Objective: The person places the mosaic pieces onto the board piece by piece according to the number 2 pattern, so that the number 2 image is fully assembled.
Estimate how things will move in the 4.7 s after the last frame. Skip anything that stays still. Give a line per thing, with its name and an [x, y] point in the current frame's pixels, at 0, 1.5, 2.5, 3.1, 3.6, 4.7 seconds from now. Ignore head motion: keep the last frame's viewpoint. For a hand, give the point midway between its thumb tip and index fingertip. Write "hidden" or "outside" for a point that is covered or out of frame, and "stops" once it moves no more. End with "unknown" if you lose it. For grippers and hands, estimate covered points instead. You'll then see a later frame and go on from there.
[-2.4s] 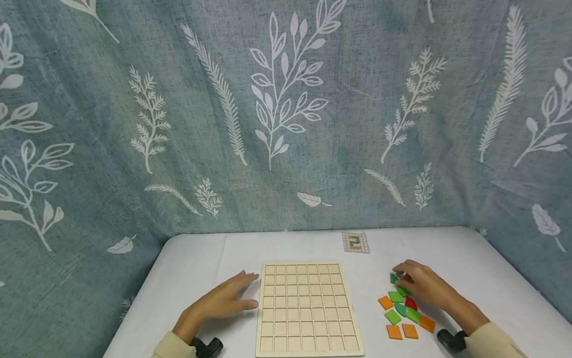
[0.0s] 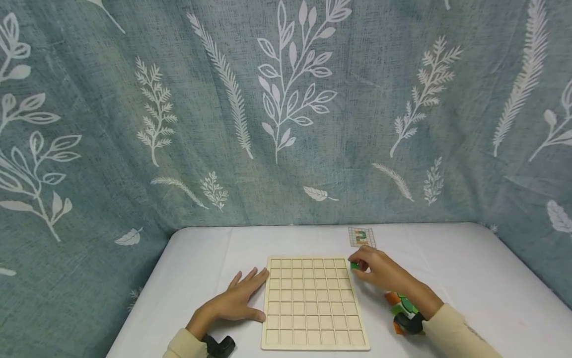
dark green quarter-circle tile: [356, 266] [320, 269] stops
right hand: [356, 264] [322, 267] [321, 269] [321, 269] [326, 269] [397, 270]

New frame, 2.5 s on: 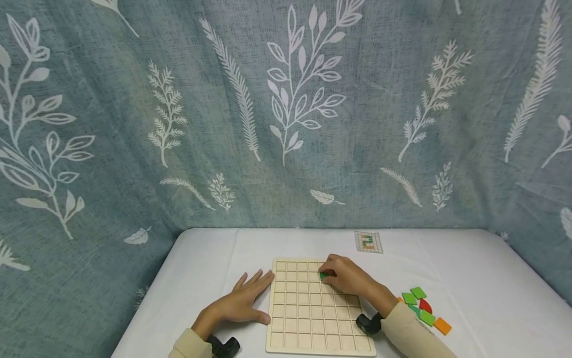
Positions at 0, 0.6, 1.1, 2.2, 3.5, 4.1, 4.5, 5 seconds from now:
light green square tile: [418, 292] [418, 292] [418, 292] [418, 292] [418, 292] [414, 288] [404, 285] [380, 284]
right hand: [326, 272] [326, 273] [332, 272] [405, 275] [416, 290] [412, 286] [400, 282] [379, 281]

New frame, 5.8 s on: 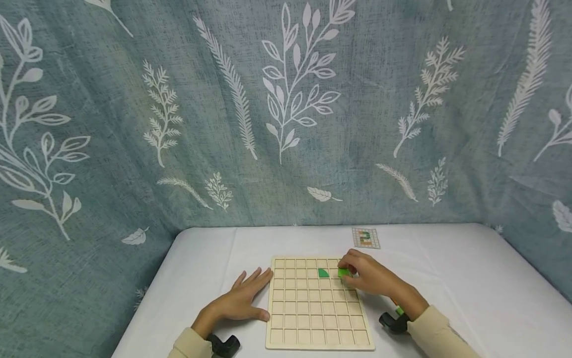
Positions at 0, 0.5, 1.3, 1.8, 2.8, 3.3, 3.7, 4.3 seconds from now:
light green square tile: [344, 273] [330, 269] [318, 269] [313, 271] stops
right hand: [345, 271] [332, 268] [320, 267] [315, 268] [315, 270] [315, 270] [314, 270] [320, 266]

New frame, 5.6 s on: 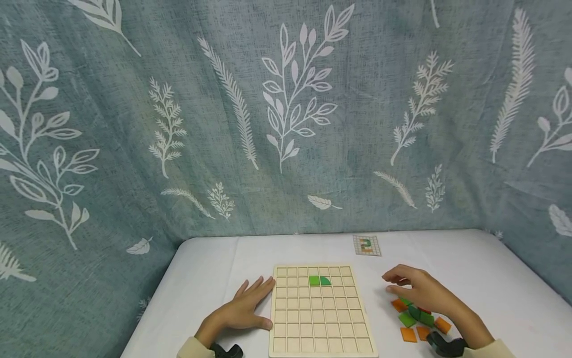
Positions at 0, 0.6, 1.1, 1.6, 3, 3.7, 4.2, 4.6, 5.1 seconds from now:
orange square tile: [399, 305] [399, 305] [397, 304] [394, 302] [347, 280] [328, 275] [317, 276] [309, 275] [303, 277]
right hand: [386, 280] [398, 299] [396, 303] [391, 300] [348, 277] [329, 272] [318, 273] [311, 273] [306, 276]

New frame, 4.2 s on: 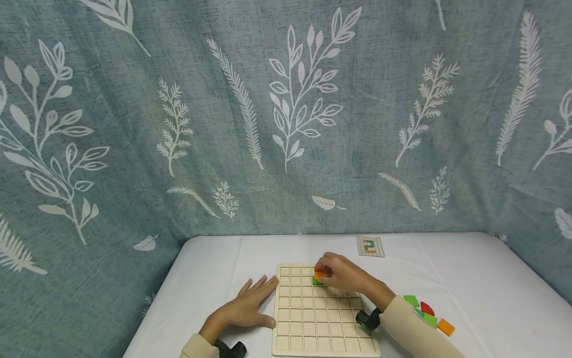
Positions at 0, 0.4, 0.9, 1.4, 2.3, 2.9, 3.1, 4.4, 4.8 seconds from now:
orange square tile: [320, 275] [313, 275] [306, 277] stops
right hand: [322, 273] [315, 273] [310, 275] [309, 278] [308, 278] [310, 277] [315, 276] [405, 290] [410, 297]

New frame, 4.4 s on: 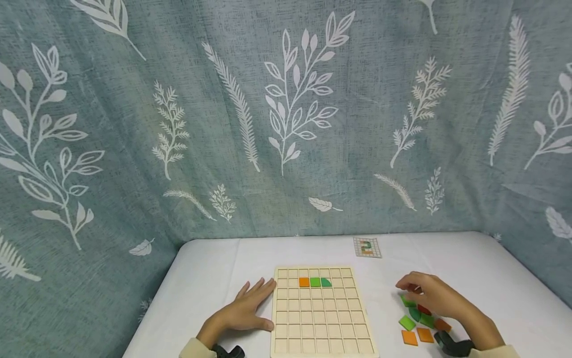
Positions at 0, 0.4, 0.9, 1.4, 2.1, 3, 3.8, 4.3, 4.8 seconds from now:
light green square tile: [408, 301] [408, 301] [407, 299] [405, 296] [388, 291] [351, 288] [328, 289] stops
right hand: [401, 290] [407, 297] [406, 298] [403, 295] [387, 289] [352, 285] [330, 285] [330, 290] [331, 291]

